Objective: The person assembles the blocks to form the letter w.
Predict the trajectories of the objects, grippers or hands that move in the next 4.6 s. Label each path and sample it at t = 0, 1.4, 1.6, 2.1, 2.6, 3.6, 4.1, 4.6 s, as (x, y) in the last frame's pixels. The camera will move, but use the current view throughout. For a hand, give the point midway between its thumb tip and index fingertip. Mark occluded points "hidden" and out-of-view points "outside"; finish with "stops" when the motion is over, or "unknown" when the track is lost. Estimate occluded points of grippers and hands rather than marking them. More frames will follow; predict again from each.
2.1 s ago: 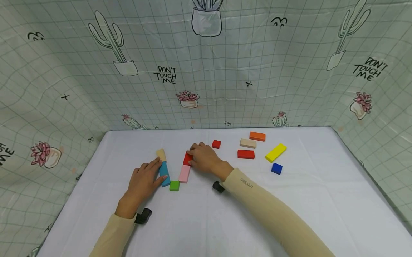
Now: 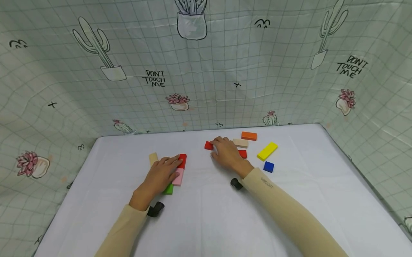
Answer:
small red square block: (209, 146) (205, 147) (203, 148) (196, 152) (192, 153) stops
right hand: (212, 147) (207, 147) (204, 148) (197, 152) (194, 152) (195, 151) (214, 152) (232, 154)

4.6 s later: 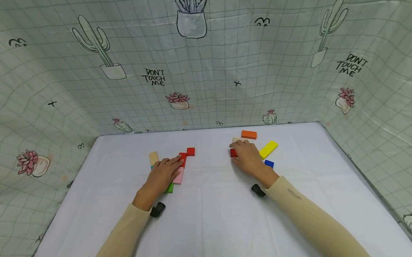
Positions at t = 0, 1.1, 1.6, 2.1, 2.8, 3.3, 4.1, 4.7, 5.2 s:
red rectangular block: (235, 153) (237, 157) (235, 160) (232, 160) (211, 162) (202, 162) stops
right hand: (232, 152) (238, 158) (237, 159) (233, 160) (212, 161) (203, 162) (201, 162) (200, 161) (211, 157)

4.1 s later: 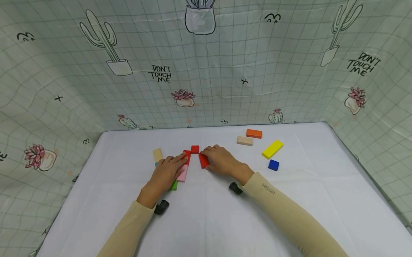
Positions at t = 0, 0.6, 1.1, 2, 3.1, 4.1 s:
plain wooden block: (245, 141) (245, 141) (245, 141) (243, 140) (243, 143) (237, 150)
right hand: (205, 160) (204, 159) (216, 156) (246, 147) (245, 146) (238, 150)

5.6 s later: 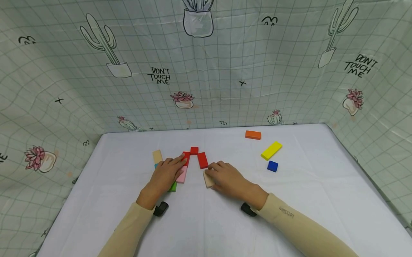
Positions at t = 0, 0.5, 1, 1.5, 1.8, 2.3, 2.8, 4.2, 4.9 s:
small dark blue square block: (272, 166) (272, 166) (272, 166) (272, 166) (272, 166) (272, 166) (273, 167) (232, 183) (218, 185)
right hand: (210, 179) (208, 177) (207, 177) (217, 176) (233, 173) (262, 166) (275, 168) (234, 183) (221, 185)

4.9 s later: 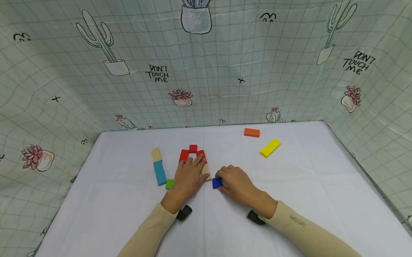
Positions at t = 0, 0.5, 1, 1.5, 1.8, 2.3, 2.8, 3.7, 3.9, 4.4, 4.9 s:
long yellow block: (270, 148) (270, 148) (270, 148) (269, 148) (269, 147) (267, 149) (248, 158) (228, 167) stops
right hand: (220, 183) (219, 182) (246, 158) (270, 148) (271, 149) (268, 149) (250, 158) (230, 169) (228, 169) (227, 169) (230, 164)

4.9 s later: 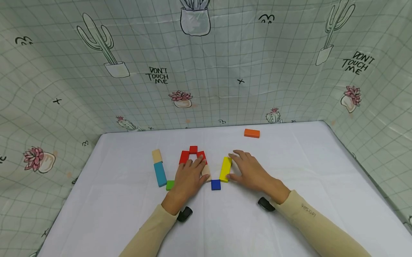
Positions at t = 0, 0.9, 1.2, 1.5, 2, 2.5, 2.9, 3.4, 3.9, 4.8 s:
orange rectangular block: (252, 133) (252, 133) (252, 133) (250, 135) (245, 138) (244, 141) (236, 146) (231, 149) stops
right hand: (230, 164) (256, 137) (254, 137) (253, 138) (247, 139) (243, 140) (236, 146) (231, 149) stops

